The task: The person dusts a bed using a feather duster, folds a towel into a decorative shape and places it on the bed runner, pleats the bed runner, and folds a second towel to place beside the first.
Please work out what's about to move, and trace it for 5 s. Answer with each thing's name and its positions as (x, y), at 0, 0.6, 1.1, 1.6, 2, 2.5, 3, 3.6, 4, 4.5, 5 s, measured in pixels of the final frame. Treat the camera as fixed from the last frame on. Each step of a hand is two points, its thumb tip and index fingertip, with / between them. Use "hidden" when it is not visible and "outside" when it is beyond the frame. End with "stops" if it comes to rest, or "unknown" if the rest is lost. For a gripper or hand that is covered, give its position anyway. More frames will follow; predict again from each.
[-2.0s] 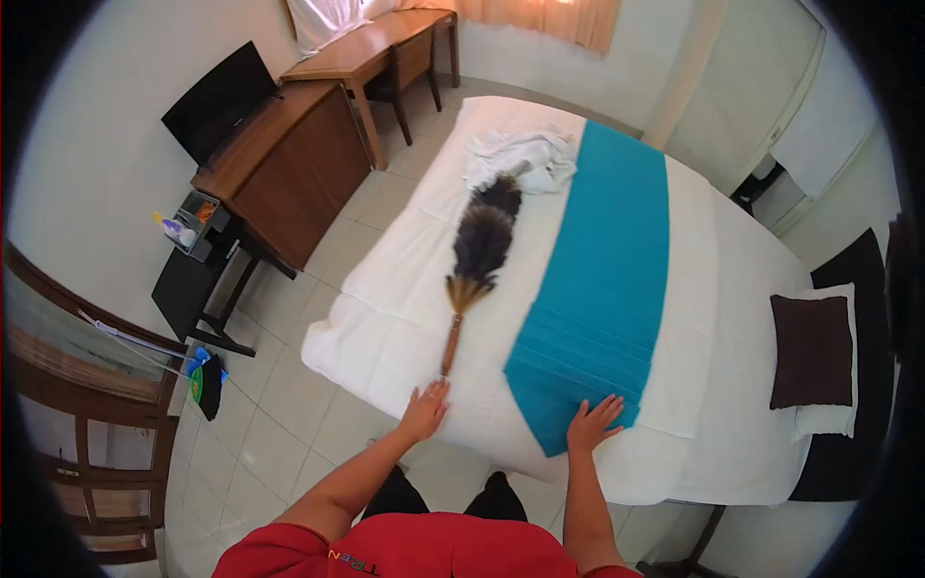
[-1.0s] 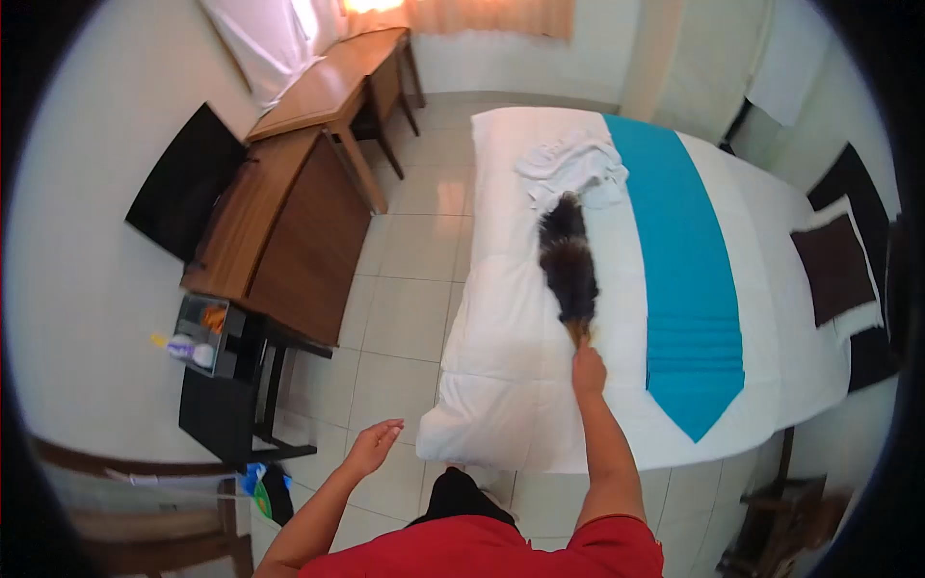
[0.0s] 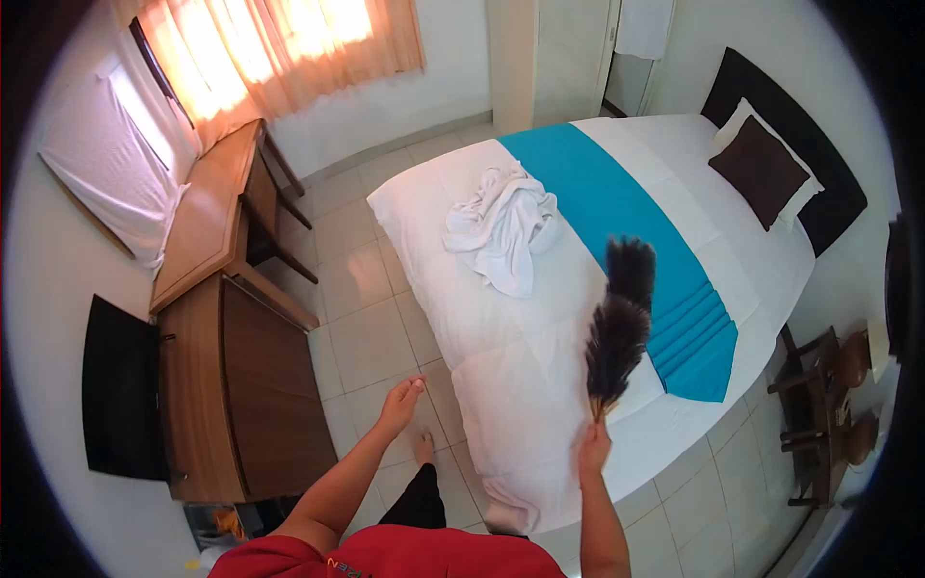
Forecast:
feather duster: (619, 332) (568, 360) (602, 372) (579, 305) stops
white towel with black tag: (507, 238) (507, 238) (517, 234) (499, 261) (457, 235) (533, 254) (537, 247) (449, 208) (446, 176) (461, 203) (442, 157)
crumpled white towel: (481, 210) (481, 210) (481, 210) (481, 210) (481, 210) (465, 215) (438, 211) (381, 140) stops
left hand: (420, 382)/(426, 377) (389, 265)/(394, 263) (491, 230)/(479, 206) (469, 263)/(483, 252) (441, 198)/(438, 202) (479, 212)/(500, 190) (482, 234)/(528, 221) (445, 147)/(462, 156) (440, 97)/(449, 95) (399, 150)/(405, 148) (433, 58)/(438, 61)
right hand: (590, 425)/(593, 414) (571, 460)/(579, 442) (591, 444)/(623, 437) (523, 250)/(535, 252) (507, 210)/(509, 219) (530, 224)/(541, 232) (520, 198)/(526, 204) (462, 182)/(489, 183) (482, 201)/(493, 197) (554, 220)/(565, 214) (499, 195)/(497, 202)

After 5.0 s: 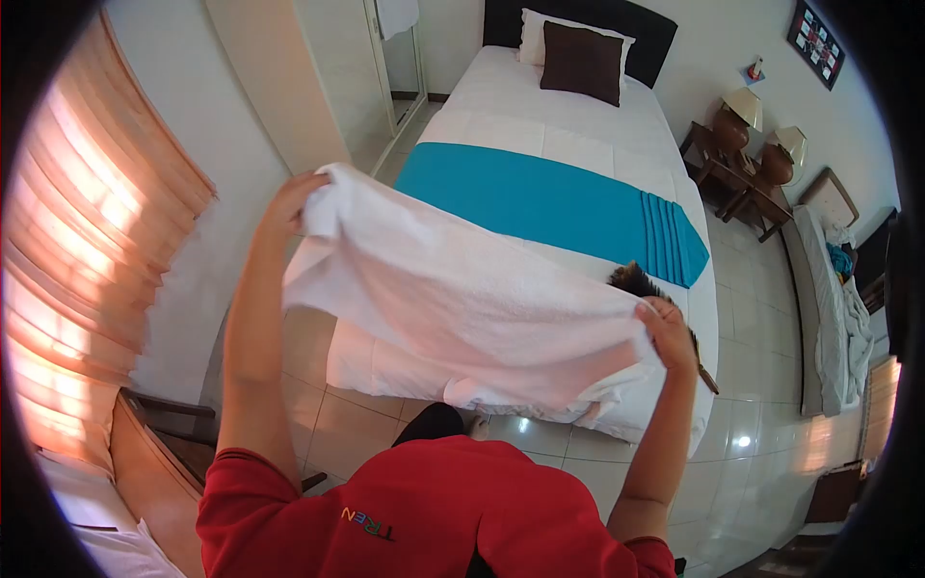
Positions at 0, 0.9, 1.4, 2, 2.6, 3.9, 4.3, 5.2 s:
white towel with black tag: (470, 301) (479, 308) (342, 267) (434, 255) (431, 298) (308, 265) (318, 255) (448, 246)
left hand: (329, 178)/(331, 178) (473, 358)/(476, 341) (299, 305)/(301, 304) (395, 179)/(404, 179) (364, 271)/(375, 271) (311, 203)/(311, 211) (332, 191)/(339, 195) (426, 196)/(429, 198)
right hand: (640, 307)/(634, 312) (474, 338)/(468, 326) (357, 197)/(361, 202) (551, 241)/(552, 244) (429, 371)/(437, 359) (275, 363)/(277, 367) (308, 343)/(315, 348) (367, 331)/(374, 340)

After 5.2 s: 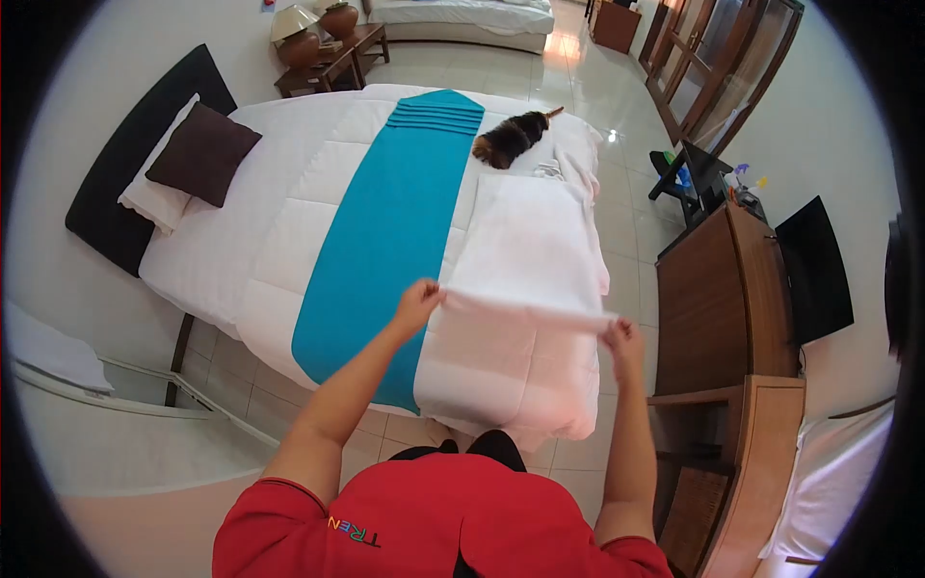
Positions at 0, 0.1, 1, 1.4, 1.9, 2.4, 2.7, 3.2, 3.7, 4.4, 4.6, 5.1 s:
white towel with black tag: (528, 253) (517, 283) (516, 282) (514, 283) (518, 282) (508, 309) (506, 309) (508, 310) (512, 310) (513, 294) (515, 282) (514, 281)
left hand: (442, 293)/(441, 292) (438, 335)/(436, 335) (450, 308)/(445, 313) (450, 306)/(443, 309) (445, 333)/(439, 334) (434, 377)/(426, 375) (435, 375)/(426, 372) (437, 381)/(428, 376) (437, 384)/(440, 358) (438, 367)/(439, 354) (440, 343)/(436, 333) (443, 326)/(438, 321)
right hand: (615, 325)/(615, 322) (595, 366)/(596, 363) (575, 327)/(577, 332) (572, 326)/(576, 328) (584, 355)/(589, 351) (569, 395)/(576, 387) (568, 395)/(576, 386) (563, 399)/(572, 391) (562, 396)/(572, 380) (575, 382)/(577, 373) (579, 360)/(584, 351) (573, 338)/(575, 338)

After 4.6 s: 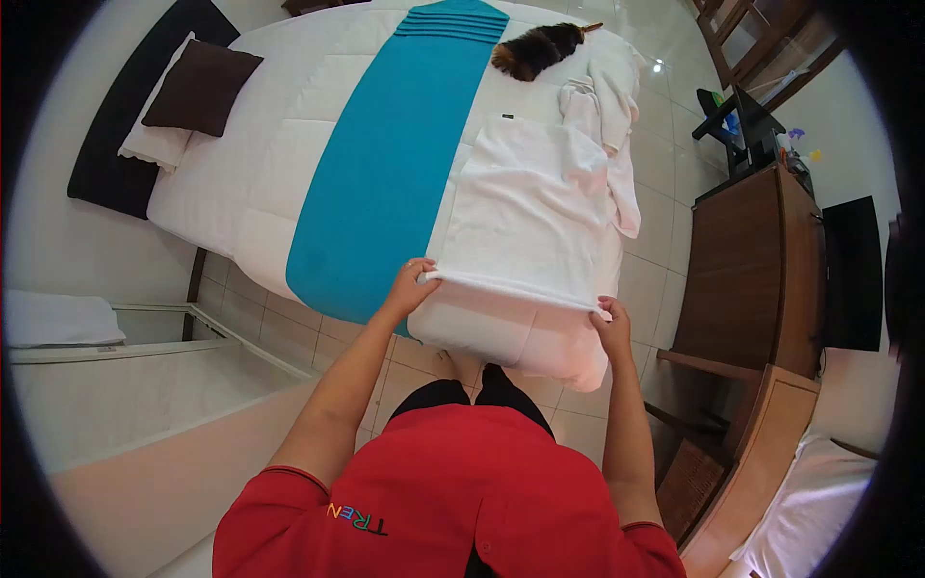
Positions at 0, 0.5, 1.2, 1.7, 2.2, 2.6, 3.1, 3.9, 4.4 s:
white towel with black tag: (528, 214) (529, 212) (528, 215) (529, 226) (527, 242) (531, 234) (531, 246) (533, 238) (529, 237)
left hand: (436, 279)/(433, 267) (443, 258)/(439, 251) (445, 269)/(442, 255) (437, 289)/(450, 271) (437, 307)/(445, 288) (442, 292)/(441, 279) (438, 312)/(439, 301) (446, 270)/(444, 257) (446, 279)/(442, 267)
right hand: (593, 314)/(600, 305) (591, 286)/(594, 285) (581, 294)/(592, 291) (590, 321)/(600, 304) (584, 340)/(589, 322) (593, 326)/(600, 316) (592, 342)/(593, 328) (591, 299)/(596, 293) (587, 305)/(596, 300)

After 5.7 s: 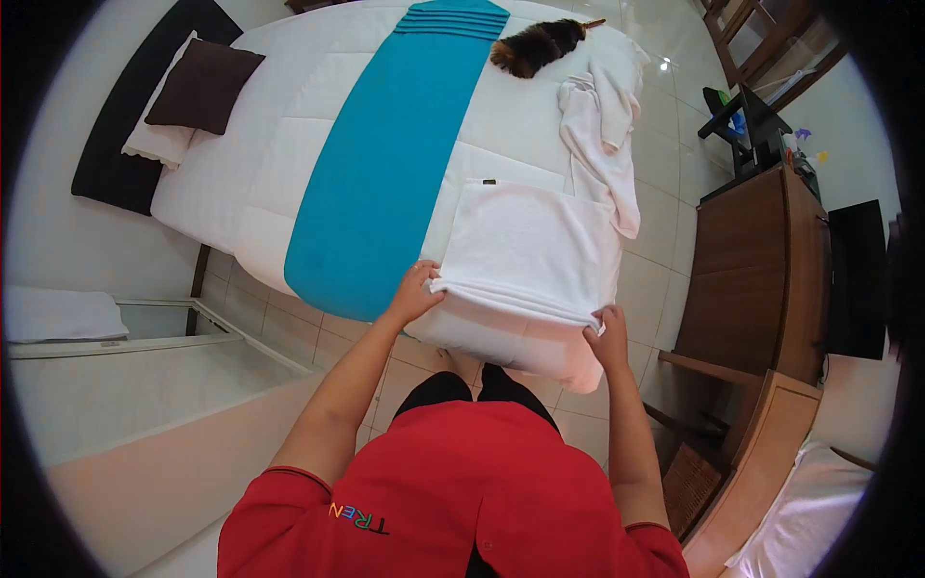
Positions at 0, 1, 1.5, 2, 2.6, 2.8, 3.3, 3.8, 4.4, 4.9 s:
white towel with black tag: (528, 256) (531, 244) (528, 250) (514, 284) (521, 268) (518, 266) (511, 280) (509, 279) (514, 284) (511, 298)
left hand: (440, 290)/(438, 274) (455, 256)/(445, 248) (450, 269)/(451, 252) (438, 309)/(448, 286) (448, 269)/(444, 260) (445, 259)/(442, 251) (439, 282)/(433, 274) (443, 284)/(438, 273) (440, 287)/(453, 259) (442, 293)/(446, 270)
right hand: (591, 331)/(597, 317) (591, 288)/(601, 281) (595, 300)/(607, 286) (585, 340)/(589, 319) (597, 286)/(601, 279) (595, 286)/(601, 277) (582, 296)/(591, 287) (577, 297)/(588, 293) (587, 310)/(589, 283) (585, 326)/(590, 309)

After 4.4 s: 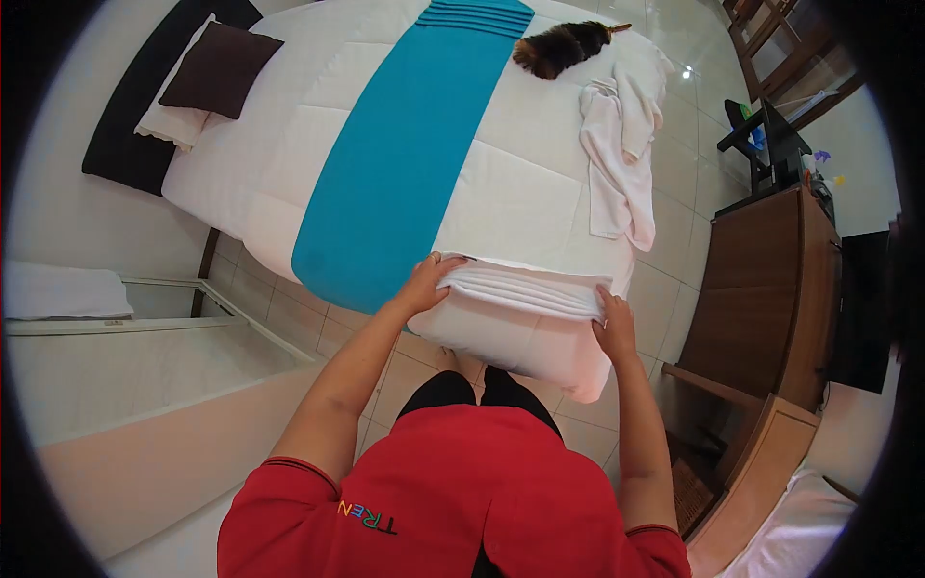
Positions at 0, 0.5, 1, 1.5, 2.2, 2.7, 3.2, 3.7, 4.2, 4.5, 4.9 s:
white towel with black tag: (523, 290) (519, 305) (525, 304) (518, 306) (510, 281) (410, 195) (367, 99) (366, 81) (368, 82) (373, 88) (369, 90)
left hand: (448, 288)/(463, 261) (450, 295)/(456, 272) (493, 313)/(513, 279) (488, 315)/(509, 300) (492, 316)/(505, 287) (385, 249)/(420, 188) (351, 136)/(363, 102) (355, 117)/(343, 84) (356, 116)/(350, 97) (355, 118)/(342, 97) (340, 93)/(338, 78)
right hand: (595, 322)/(600, 295) (592, 339)/(598, 322) (584, 340)/(585, 315) (542, 318)/(527, 302) (505, 317)/(515, 290) (430, 257)/(419, 229) (386, 130)/(375, 112) (384, 105)/(383, 75) (386, 101)/(387, 78) (398, 68)/(420, 69) (392, 64)/(401, 56)

